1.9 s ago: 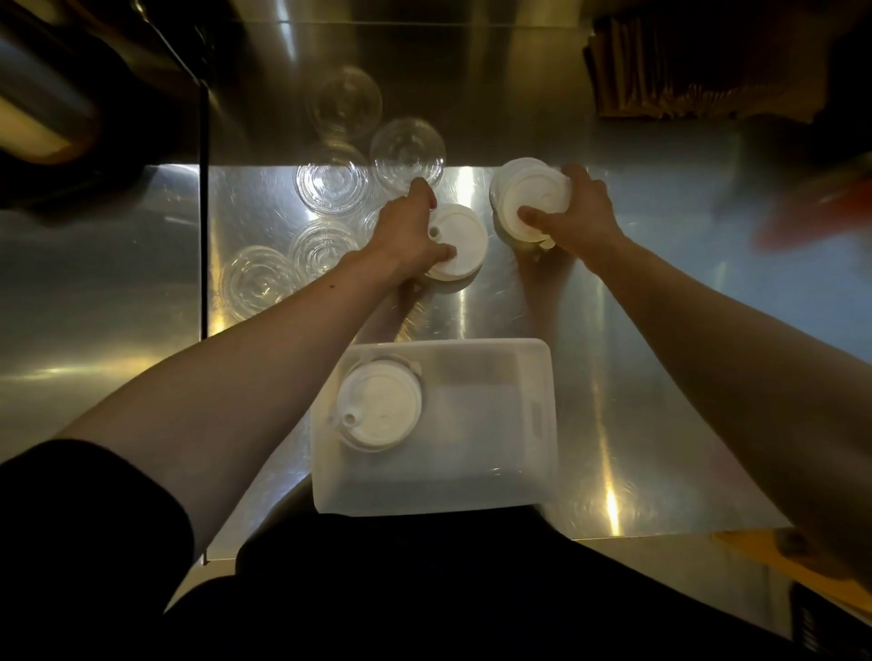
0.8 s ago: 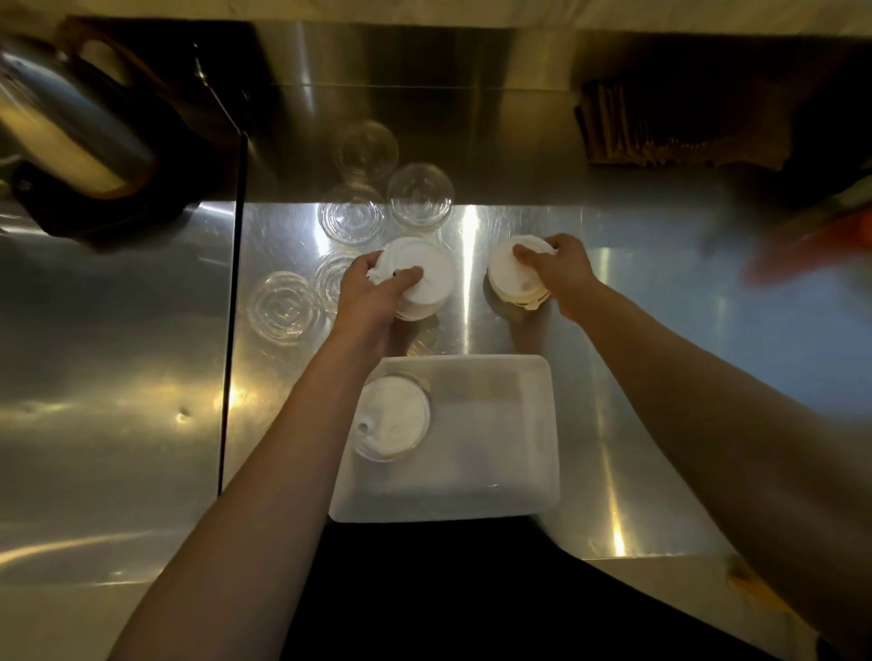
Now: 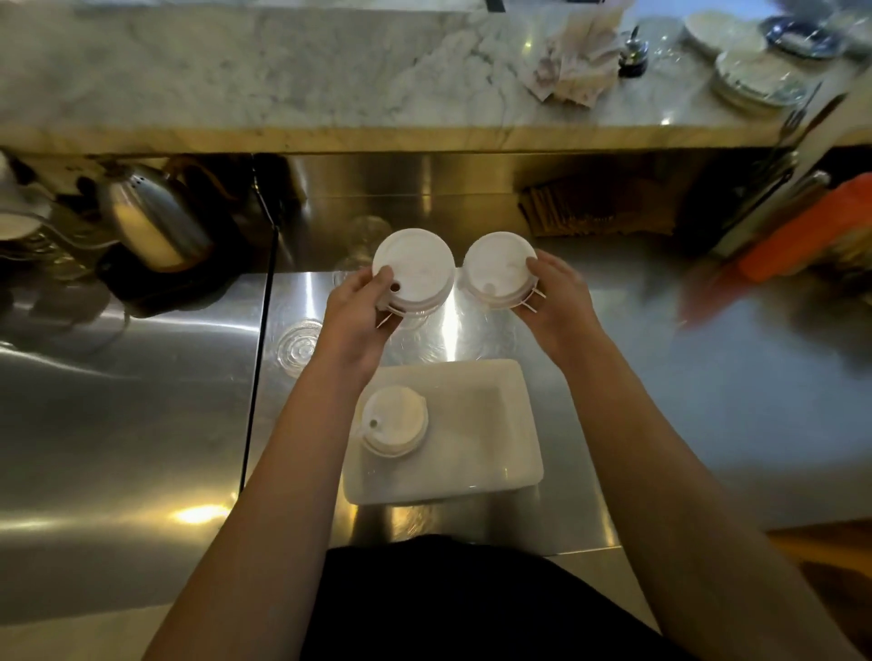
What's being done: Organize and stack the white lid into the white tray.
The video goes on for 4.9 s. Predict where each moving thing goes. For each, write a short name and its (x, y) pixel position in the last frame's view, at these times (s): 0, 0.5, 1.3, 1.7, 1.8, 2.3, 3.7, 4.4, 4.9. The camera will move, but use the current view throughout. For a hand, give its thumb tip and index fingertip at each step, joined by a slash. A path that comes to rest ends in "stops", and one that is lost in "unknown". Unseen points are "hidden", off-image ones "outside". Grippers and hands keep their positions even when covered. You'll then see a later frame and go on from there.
white lid stack: (413, 270) (430, 271) (437, 271) (446, 275) (445, 273) (450, 282) (393, 406) stops
white lid stack: (499, 268) (505, 269) (487, 277) (475, 289) (468, 289) (456, 299) (396, 420) stops
left hand: (391, 273)/(393, 270) (408, 288)/(408, 270) (411, 277)/(417, 281) (416, 277)/(420, 280) (413, 275)/(419, 282) (429, 285)/(412, 286) (386, 428)/(378, 426) (384, 430)/(353, 403) (386, 423)/(354, 395)
right hand: (525, 262)/(527, 253) (532, 272)/(529, 254) (502, 273)/(494, 254) (494, 270)/(482, 255) (495, 264)/(478, 254) (475, 277)/(473, 263) (411, 392)/(405, 389) (412, 395)/(408, 394) (412, 394)/(416, 387)

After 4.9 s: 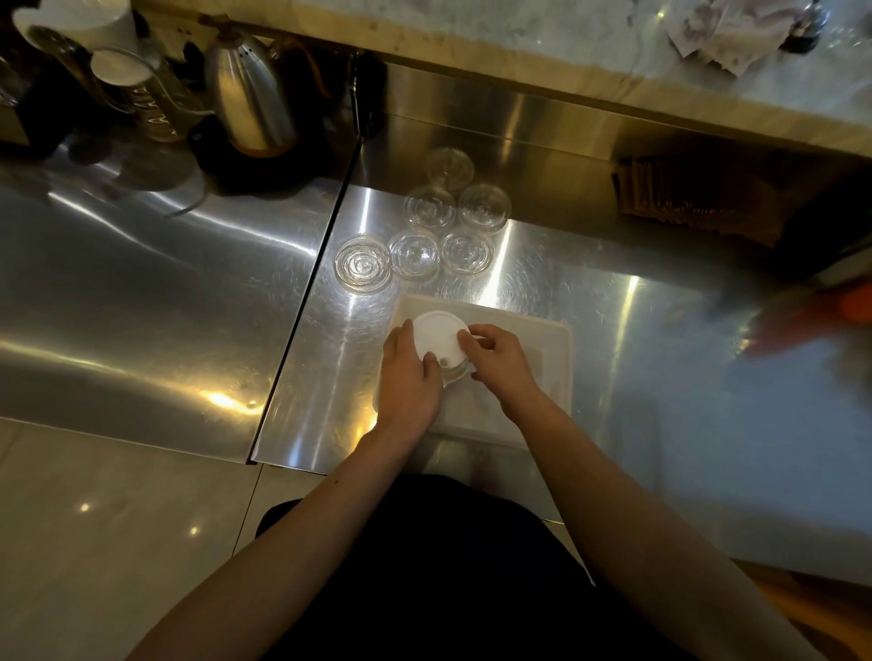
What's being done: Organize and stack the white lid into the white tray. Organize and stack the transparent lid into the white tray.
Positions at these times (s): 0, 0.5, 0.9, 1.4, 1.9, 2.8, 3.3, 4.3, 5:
transparent plastic lid: (364, 263) (364, 263) (364, 263) (364, 263) (364, 257) (390, 266) (400, 269) (450, 246) (517, 317)
transparent plastic lid: (414, 253) (414, 253) (414, 253) (414, 253) (414, 253) (406, 255) (402, 261) (449, 239) (519, 316)
left hand: (429, 351)/(404, 317) (415, 325)/(406, 299) (405, 286)/(396, 265) (372, 262)/(354, 249) (371, 266)/(343, 242) (388, 267)/(367, 257) (397, 267)/(373, 256) (444, 248)/(441, 231) (524, 345)/(526, 307)
right hand: (460, 331)/(463, 328) (476, 312)/(479, 302) (472, 272)/(476, 259) (447, 256)/(458, 240) (420, 249)/(440, 228) (434, 250)/(429, 250) (430, 260)/(419, 259) (478, 235)/(470, 229) (553, 313)/(553, 305)

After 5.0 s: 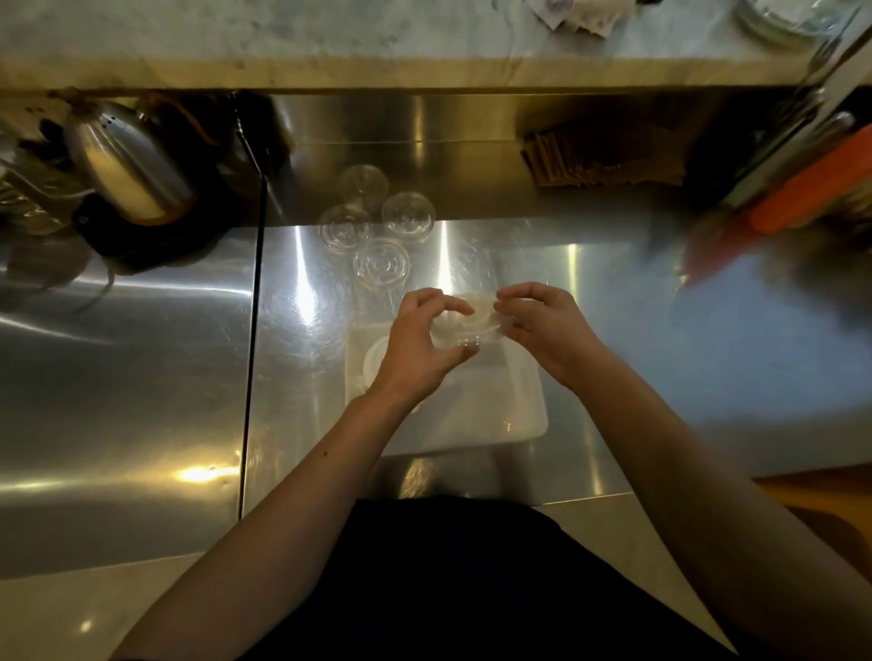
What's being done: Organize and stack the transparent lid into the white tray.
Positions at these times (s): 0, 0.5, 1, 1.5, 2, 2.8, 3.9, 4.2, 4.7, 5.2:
transparent plastic lid: (467, 320) (489, 356) (479, 368) (476, 371) (486, 375) stops
transparent plastic lid: (467, 323) (490, 360) (481, 371) (478, 373) (489, 375) hidden hidden hidden hidden hidden
transparent plastic lid: (381, 263) (381, 263) (381, 263) (381, 263) (381, 263) (381, 263) (384, 276) (384, 280) (383, 279) (393, 284)
transparent plastic lid: (343, 228) (343, 228) (343, 228) (343, 228) (343, 228) (343, 228) (335, 218) (352, 248) (381, 274) (392, 280)
left hand: (481, 349)/(472, 312) (497, 381)/(471, 338) (480, 392)/(470, 357) (480, 394)/(462, 366) (487, 361)/(458, 328) (359, 233)/(335, 242) (341, 231)/(324, 222) (354, 254)/(339, 242) (379, 276)/(355, 257) (391, 286)/(363, 259)
right hand: (499, 310)/(497, 301) (513, 341)/(501, 324) (495, 352)/(479, 329) (485, 351)/(472, 337) (499, 305)/(485, 297) (407, 252)/(427, 241) (401, 266)/(405, 256) (411, 263)/(404, 257) (420, 219)/(430, 213) (408, 228)/(439, 206)

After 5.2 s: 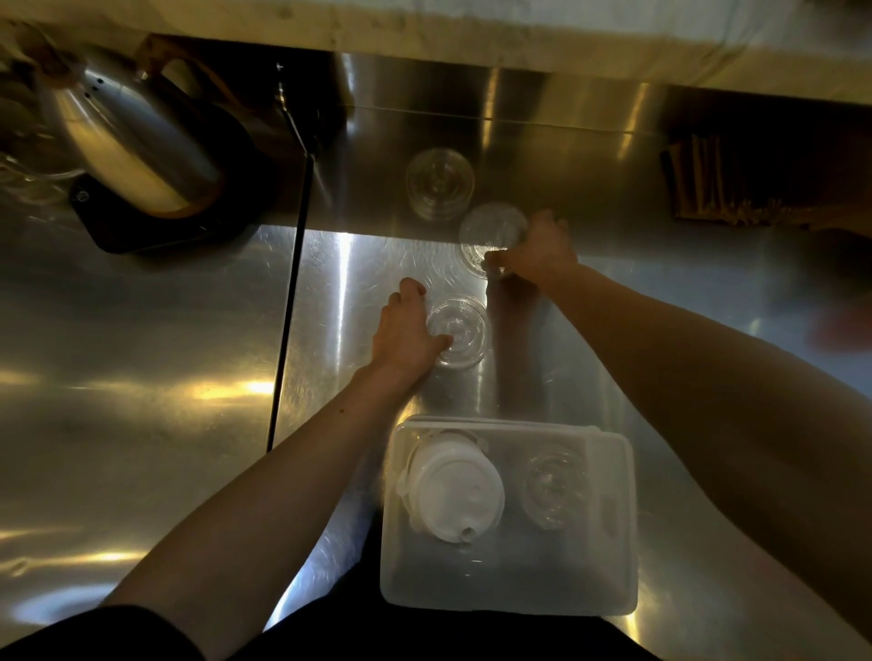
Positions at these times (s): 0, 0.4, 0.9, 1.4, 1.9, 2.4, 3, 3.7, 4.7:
transparent plastic lid: (456, 335) (458, 337) (457, 339) (465, 333) (451, 307) (416, 279) (386, 280) (367, 324) (441, 358)
transparent plastic lid: (456, 333) (458, 334) (457, 336) (465, 330) (451, 306) (416, 278) (386, 278) (366, 323) (441, 356)
transparent plastic lid: (492, 238) (497, 259) (485, 306) (466, 325) (451, 302) (417, 277) (389, 278) (370, 320) (442, 342)
transparent plastic lid: (440, 184) (440, 184) (440, 184) (440, 184) (440, 184) (440, 184) (429, 201) (439, 292) (485, 350)
left hand: (454, 341)/(424, 295) (452, 337)/(426, 295) (418, 317)/(414, 307) (434, 328)/(425, 321) (423, 312)/(418, 307) (393, 294)/(394, 278) (361, 297)/(363, 282) (344, 341)/(346, 323) (410, 370)/(404, 346)
right hand: (487, 258)/(532, 227) (511, 263)/(529, 248) (502, 308)/(512, 290) (496, 320)/(489, 309) (479, 303)/(476, 292) (474, 197)/(480, 199) (442, 227)/(436, 161) (450, 272)/(449, 257) (515, 350)/(523, 339)

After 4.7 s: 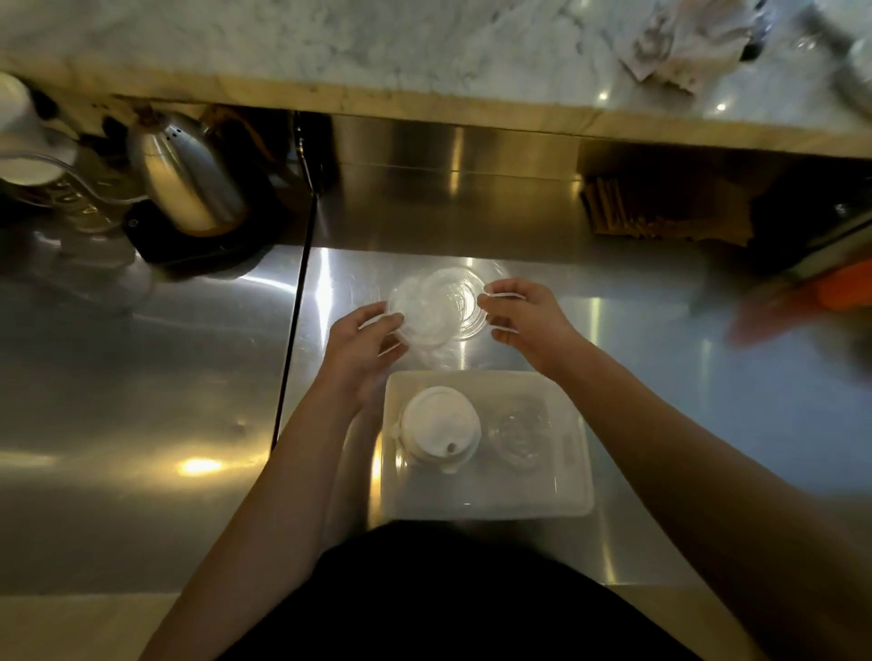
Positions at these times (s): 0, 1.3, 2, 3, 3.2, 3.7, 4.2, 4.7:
transparent plastic lid: (424, 311) (567, 351) (543, 409) (543, 450) (530, 445) (522, 435) (523, 430) (528, 424)
transparent plastic lid: (424, 309) (568, 349) (543, 408) (544, 449) (531, 443) (522, 434) (524, 428) (528, 422)
transparent plastic lid: (424, 308) (568, 348) (543, 406) (544, 449) (531, 443) (522, 434) (524, 428) (528, 422)
transparent plastic lid: (456, 303) (582, 363) (552, 424) (552, 467) (538, 460) (529, 449) (531, 441) (536, 434)
left hand: (401, 318)/(395, 308) (549, 343)/(544, 339) (529, 421)/(526, 377) (543, 452)/(522, 429) (523, 463)/(510, 425) (520, 463)/(501, 413) (523, 456)/(497, 407) (516, 448)/(497, 401)
right hand: (478, 299)/(484, 293) (595, 350)/(609, 330) (561, 420)/(564, 381) (572, 444)/(570, 421) (559, 450)/(560, 418) (551, 457)/(551, 418) (546, 462)/(545, 418) (554, 458)/(546, 410)

